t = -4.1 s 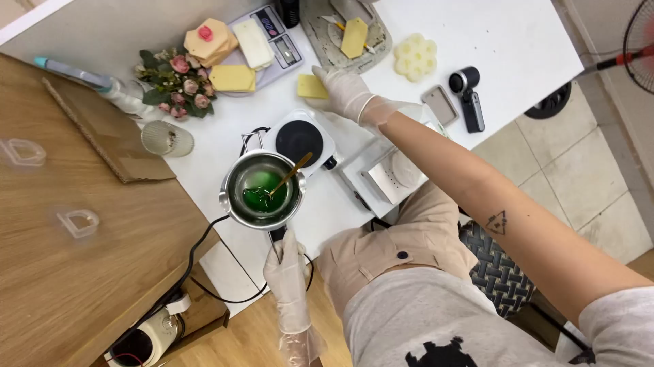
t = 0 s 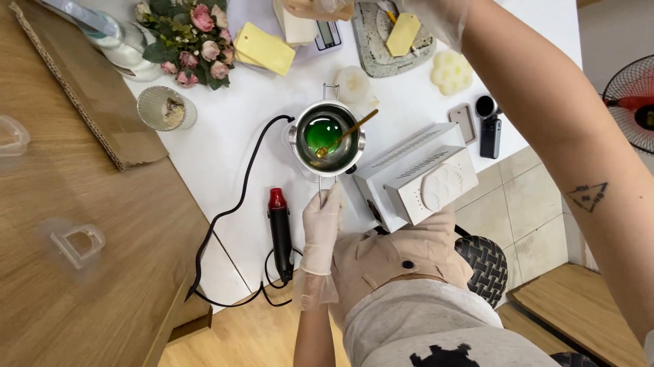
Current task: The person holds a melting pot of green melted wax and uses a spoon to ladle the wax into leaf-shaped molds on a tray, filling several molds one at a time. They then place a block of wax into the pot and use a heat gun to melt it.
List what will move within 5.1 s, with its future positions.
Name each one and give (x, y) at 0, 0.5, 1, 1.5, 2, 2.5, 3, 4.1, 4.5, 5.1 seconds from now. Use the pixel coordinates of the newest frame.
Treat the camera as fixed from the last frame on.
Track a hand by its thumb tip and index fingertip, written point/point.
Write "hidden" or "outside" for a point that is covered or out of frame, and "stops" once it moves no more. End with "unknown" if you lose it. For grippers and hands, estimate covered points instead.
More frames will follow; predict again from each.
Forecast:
steel melting pot with wire handle: (327, 139) (321, 126) (337, 133) stops
stack of peach wax tablets with pink rose: hidden hidden (443, 72) (446, 143) (446, 165) (439, 166) (431, 155) (391, 80) (406, 70) (351, 27)
left hand: (336, 186)/(339, 206) (331, 175)/(332, 182) (418, 157)/(349, 116) (505, 188)/(468, 125) (492, 210)/(478, 142) (477, 194)/(459, 135) (461, 175)/(434, 123) (425, 62)/(403, 56) (397, 50)/(424, 38) outside

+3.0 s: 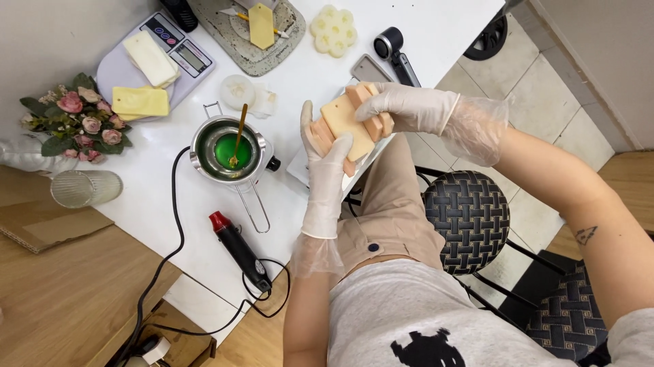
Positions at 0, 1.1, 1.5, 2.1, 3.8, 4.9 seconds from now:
steel melting pot with wire handle: (227, 151) (227, 151) (227, 151) (227, 151) (243, 153) (336, 127)
long gold spoon: (239, 134) (239, 134) (239, 134) (239, 134) (239, 134) (379, 121)
stack of peach wax tablets with pink rose: (350, 124) (299, 69) (291, 59) (213, 53) (102, 60) (102, 60)
single pale peach wax tablet: hidden (317, 22) hidden hidden hidden (353, 34)
left hand: (349, 139)/(308, 103) (299, 45)/(288, 47) (237, 58)/(273, 29) (133, 61)/(152, 41) (260, 196)/(275, 211) (339, 199)/(338, 209)
right hand: (357, 113)/(344, 101) (316, 26)/(315, 10) (274, 70)/(278, 22) (158, 89)/(143, 67) unknown

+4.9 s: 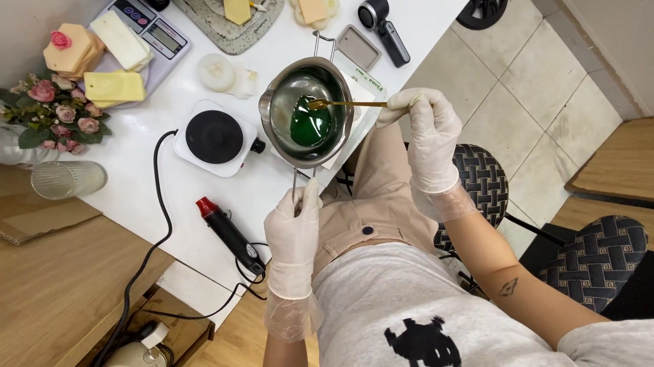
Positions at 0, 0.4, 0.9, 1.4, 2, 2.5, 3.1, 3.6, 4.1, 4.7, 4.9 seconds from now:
long gold spoon: (349, 103) (357, 110) (350, 116) (346, 117) (343, 117) (343, 119) (351, 120) (349, 117) (346, 123) (353, 118) (357, 115)
right hand: (417, 97)/(398, 102) (418, 94)/(399, 101) (406, 97)/(388, 104) (398, 99)/(382, 104) (394, 99)/(378, 105) (393, 101)/(378, 107) (391, 140)/(385, 137) (403, 116)/(389, 117) (397, 110)/(382, 116) (404, 97)/(387, 105) (407, 96)/(389, 104)

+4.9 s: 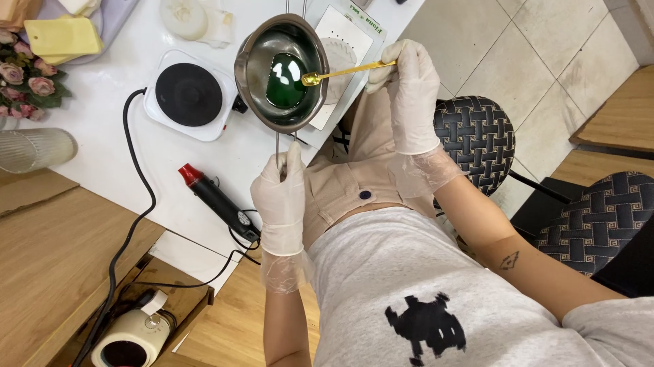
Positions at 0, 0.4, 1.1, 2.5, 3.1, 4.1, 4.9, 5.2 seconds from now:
steel melting pot with wire handle: (282, 72) (288, 72) (291, 72) (290, 75) (272, 72) (263, 75) (271, 76) (275, 76)
long gold spoon: (348, 70) (338, 78) (335, 84) (344, 74) (360, 73) (364, 81) (361, 82) (368, 74)
left hand: (299, 148)/(297, 166) (302, 148)/(299, 165) (304, 150)/(299, 161) (303, 146)/(302, 162) (289, 142)/(293, 156) (282, 144)/(288, 161) (288, 145)/(292, 162) (290, 144)/(294, 160)
right hand: (407, 46)/(387, 56) (391, 56)/(376, 64) (380, 81)/(369, 83) (397, 51)/(379, 62) (411, 52)/(393, 62) (412, 65)/(395, 73) (407, 74)/(395, 79) (417, 54)/(402, 63)

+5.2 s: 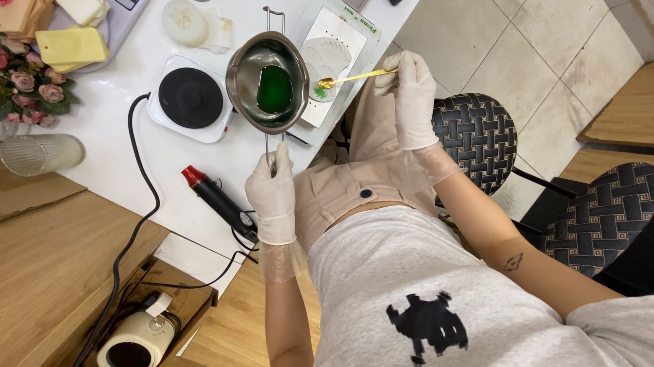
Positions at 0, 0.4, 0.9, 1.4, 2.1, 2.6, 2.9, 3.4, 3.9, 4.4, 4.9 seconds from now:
steel melting pot with wire handle: (268, 83) (274, 81) (278, 82) (279, 83) (259, 85) (256, 84) (258, 84) (259, 85) (266, 85) (284, 85) (287, 82)
long gold spoon: (358, 76) (330, 77) (319, 81) (318, 83) (351, 76) (356, 82) (355, 80) (350, 80) (352, 77) (324, 81) (325, 84)
left hand: (284, 147)/(290, 163) (290, 147)/(293, 164) (294, 148)/(292, 163) (294, 148)/(292, 163) (278, 149)/(284, 164) (276, 150)/(281, 164) (277, 149)/(282, 164) (277, 150)/(283, 166) (282, 149)/(287, 168) (295, 150)/(294, 163) (298, 150)/(294, 163)
right hand: (405, 55)/(391, 65) (380, 52)/(364, 62) (363, 58)/(348, 68) (361, 56)/(346, 69) (397, 54)/(382, 64) (401, 60)/(387, 70) (400, 63)/(386, 72) (391, 70)/(378, 76) (398, 56)/(384, 65) (368, 59)/(353, 67) (369, 58)/(354, 70)

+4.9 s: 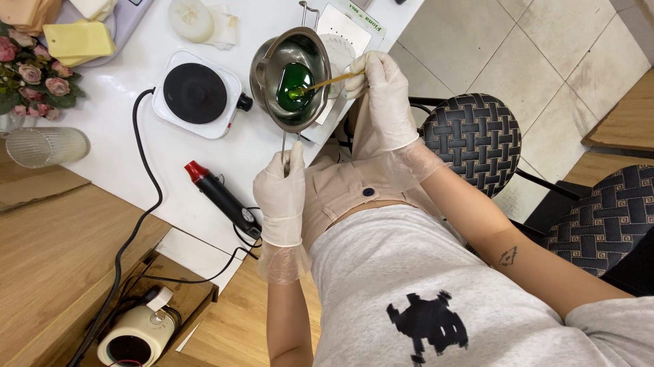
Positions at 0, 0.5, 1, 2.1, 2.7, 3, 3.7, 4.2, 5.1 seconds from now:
steel melting pot with wire handle: (290, 80) (274, 79) (269, 78) (271, 80) (281, 81) (284, 79) (279, 79) (264, 79) (263, 80)
long gold spoon: (328, 82) (350, 76) (362, 80) (360, 76) (327, 75) (324, 77) (339, 72) (360, 76) (354, 73)
left hand: (300, 147)/(296, 160) (288, 144)/(287, 162) (282, 144)/(285, 165) (284, 145)/(288, 164) (293, 146)/(292, 163) (295, 146)/(295, 162) (291, 145)/(290, 162) (280, 144)/(284, 162) (278, 146)/(284, 163)
right hand: (373, 56)/(357, 68) (396, 53)/(381, 64) (409, 59)/(394, 70) (407, 52)/(392, 64) (374, 48)/(358, 60) (366, 52)/(350, 65) (387, 44)/(371, 58) (407, 52)/(391, 63) (398, 51)/(383, 62)

